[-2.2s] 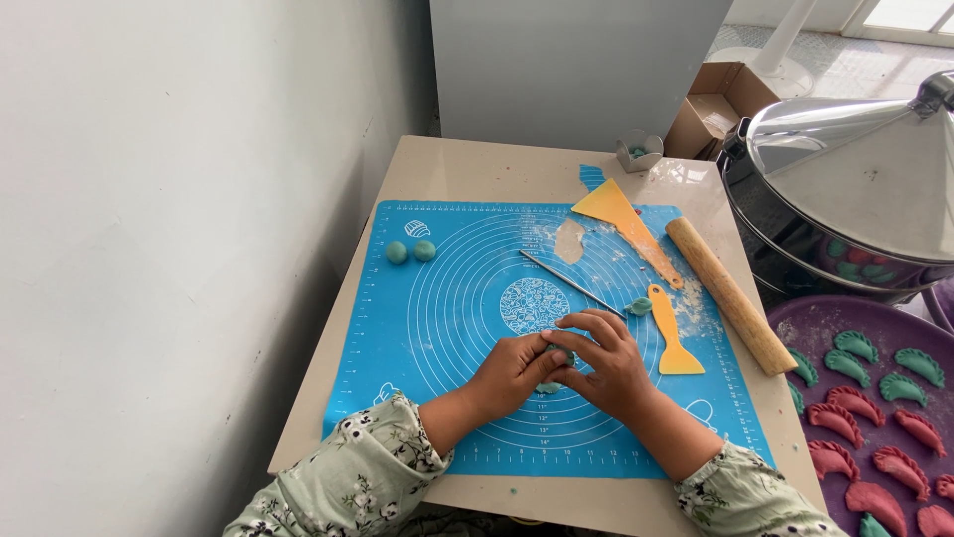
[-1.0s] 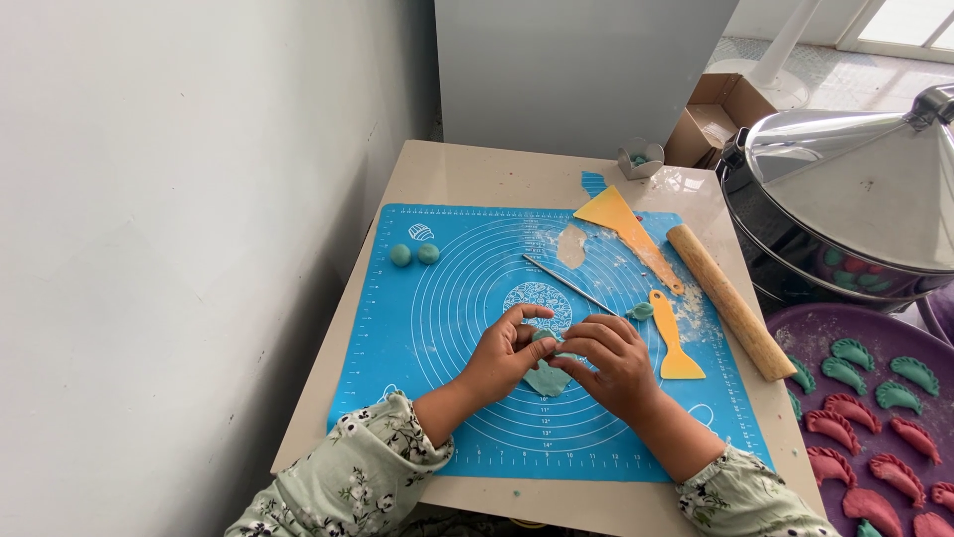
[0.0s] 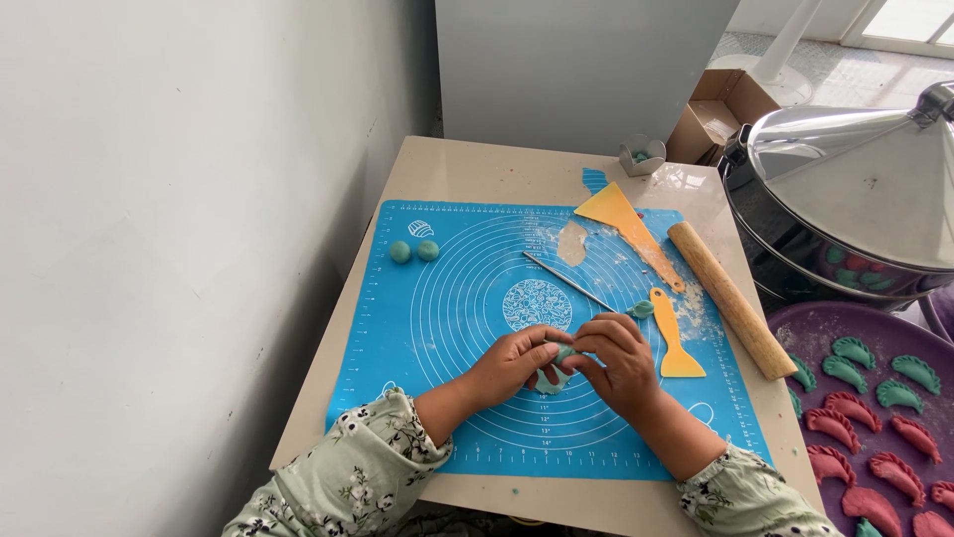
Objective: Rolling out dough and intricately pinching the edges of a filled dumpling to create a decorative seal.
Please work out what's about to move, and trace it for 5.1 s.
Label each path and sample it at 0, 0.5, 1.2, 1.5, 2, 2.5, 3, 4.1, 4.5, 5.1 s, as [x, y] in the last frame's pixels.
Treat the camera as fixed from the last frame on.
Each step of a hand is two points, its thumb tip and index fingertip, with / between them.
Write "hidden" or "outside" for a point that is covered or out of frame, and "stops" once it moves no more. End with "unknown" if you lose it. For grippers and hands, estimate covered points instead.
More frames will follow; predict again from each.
small teal dough piece: [565, 355] [563, 360] [560, 351] [557, 347] [558, 374] [584, 329] [568, 340] [534, 321] [532, 326] [538, 329]
left hand: [552, 346]/[573, 342] [554, 338]/[556, 364] [560, 340]/[564, 367] [546, 334]/[546, 367] [567, 351]/[535, 374] [570, 322]/[576, 337] [555, 331]/[572, 342] [541, 335]/[545, 308] [538, 329]/[548, 308] [537, 330]/[549, 320]
right hand: [562, 358]/[570, 348] [550, 373]/[562, 350] [557, 364]/[559, 359] [557, 366]/[556, 351] [552, 391]/[553, 377] [585, 348]/[588, 327] [565, 356]/[583, 343] [545, 330]/[540, 323] [541, 335]/[538, 327] [538, 344]/[535, 319]

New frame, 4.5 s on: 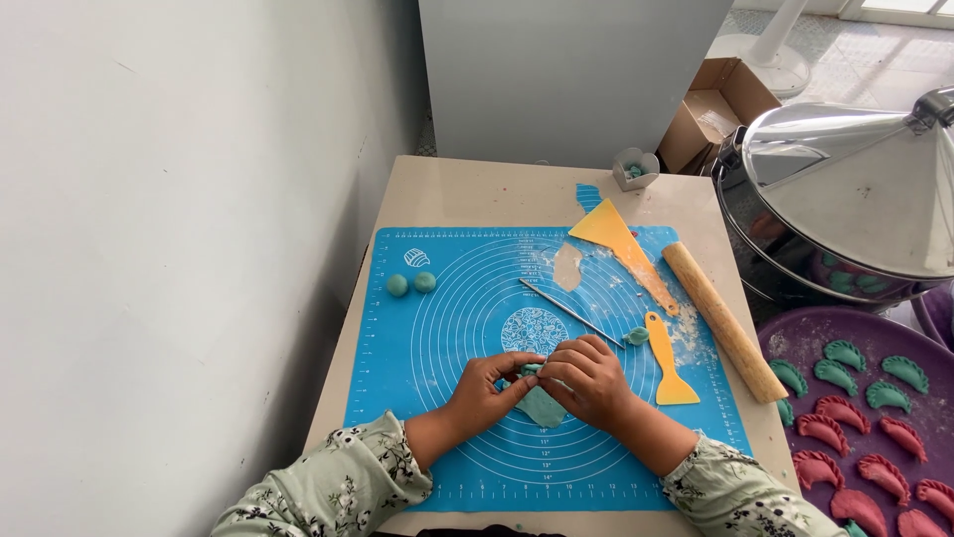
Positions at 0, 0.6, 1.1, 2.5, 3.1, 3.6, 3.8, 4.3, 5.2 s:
small teal dough piece: [529, 371] [535, 378] [533, 389] [529, 392] [536, 404] [533, 394] stops
left hand: [535, 379]/[544, 357] [534, 381]/[545, 369] [543, 401]/[550, 374] [543, 399]/[548, 397] [552, 419]/[557, 413] [541, 396]/[552, 396] [538, 392]/[550, 380] [538, 396]/[546, 372] [532, 380]/[534, 396]
right hand: [538, 377]/[535, 371] [535, 391]/[532, 367] [542, 392]/[543, 379] [527, 396]/[523, 385] [538, 402]/[532, 391] [537, 397]/[534, 380] [540, 396]/[535, 375] [538, 400]/[536, 368] [534, 392]/[541, 391]

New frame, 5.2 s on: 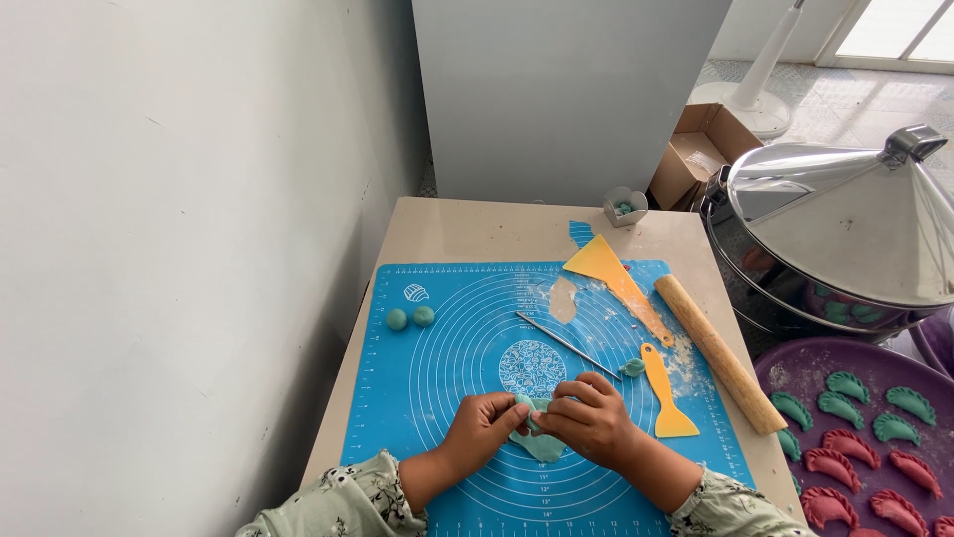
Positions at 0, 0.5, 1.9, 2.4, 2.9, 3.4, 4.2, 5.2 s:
left hand: [529, 408]/[532, 425] [539, 430]/[546, 410] [541, 436]/[542, 408] [532, 418]/[533, 405] [547, 439]/[546, 393] [539, 425]/[538, 430] [540, 433]/[547, 412] [532, 420]/[540, 410]
right hand: [531, 420]/[538, 420] [533, 426]/[532, 393] [541, 426]/[539, 407] [529, 441]/[529, 397] [534, 426]/[529, 413] [528, 442]/[522, 409] [528, 430]/[529, 406] [532, 423]/[526, 407]

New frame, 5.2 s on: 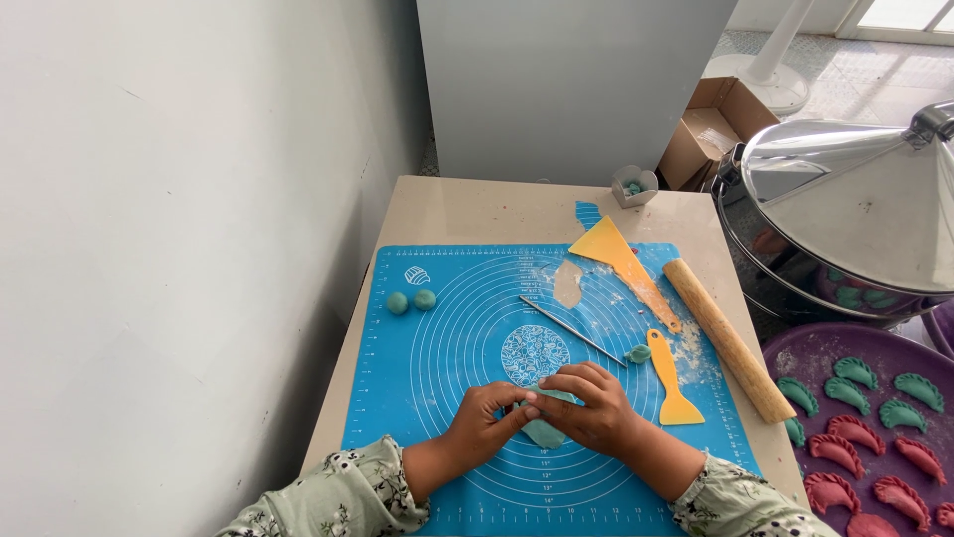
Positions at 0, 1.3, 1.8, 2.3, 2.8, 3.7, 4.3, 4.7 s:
left hand: [535, 410]/[543, 400] [542, 419]/[546, 415] [545, 421]/[544, 420] [528, 406]/[542, 422] [534, 404]/[542, 372] [532, 410]/[534, 403] [539, 410]/[542, 393] [539, 411]/[541, 402]
right hand: [535, 412]/[529, 397] [536, 411]/[527, 399] [528, 418]/[520, 402] [537, 416]/[530, 393] [545, 413]/[539, 382] stops

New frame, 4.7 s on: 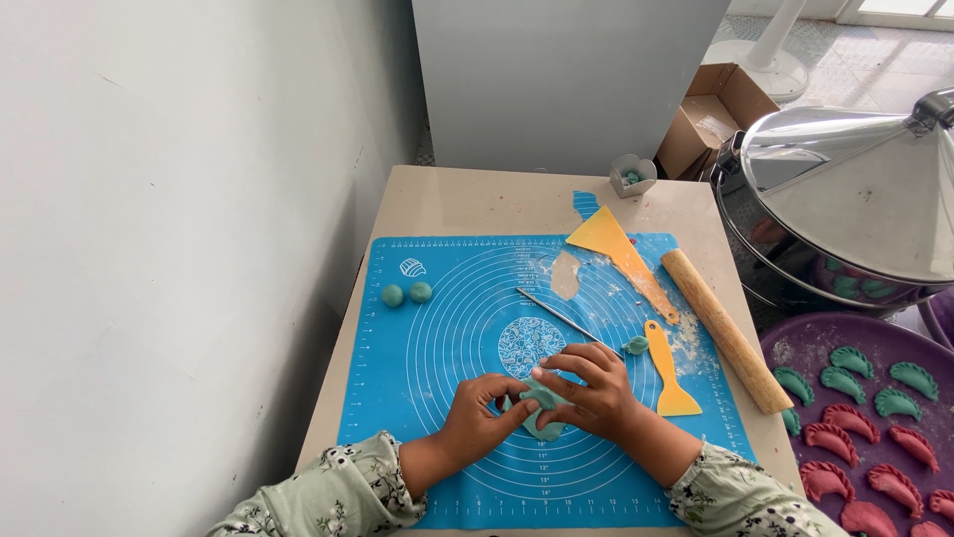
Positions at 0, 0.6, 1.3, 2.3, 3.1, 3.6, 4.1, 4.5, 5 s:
right hand: [533, 417]/[534, 375] [526, 400]/[519, 385] [523, 407]/[516, 397] [533, 400]/[527, 383] [541, 404]/[534, 372] [533, 398]/[531, 378] [531, 396]/[527, 377] [536, 394]/[528, 376] [528, 408]/[531, 370]

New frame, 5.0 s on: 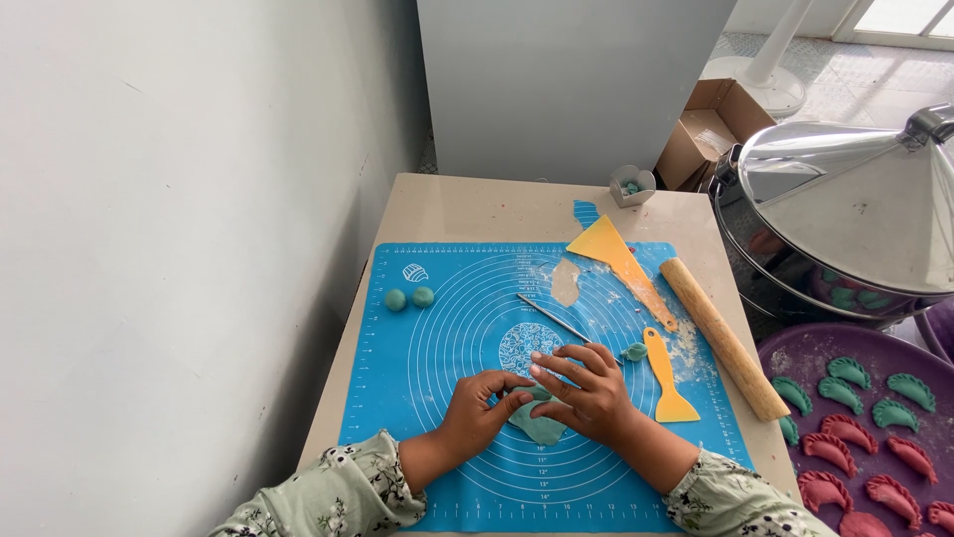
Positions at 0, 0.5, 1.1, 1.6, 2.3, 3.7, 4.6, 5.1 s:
small teal dough piece: [532, 392] [531, 396] [546, 385] [543, 390] [545, 398] [545, 369] [539, 368] [525, 362]
flat round teal dough wrapper: [540, 418] [540, 418] [540, 418] [542, 419] [535, 411] [520, 368] [531, 363] [524, 360]
left hand: [528, 394]/[535, 385] [534, 402]/[546, 388] [548, 438]/[547, 386] [538, 407]/[539, 376] [525, 396]/[534, 384] [510, 357]/[527, 349] [538, 376]/[539, 350] [532, 365]/[528, 341]
right hand: [528, 411]/[531, 373] [535, 400]/[527, 375] [545, 391]/[542, 370] [540, 396]/[536, 376] [529, 435]/[519, 416] [541, 375]/[537, 354] [538, 373]/[530, 350] [543, 372]/[541, 358]

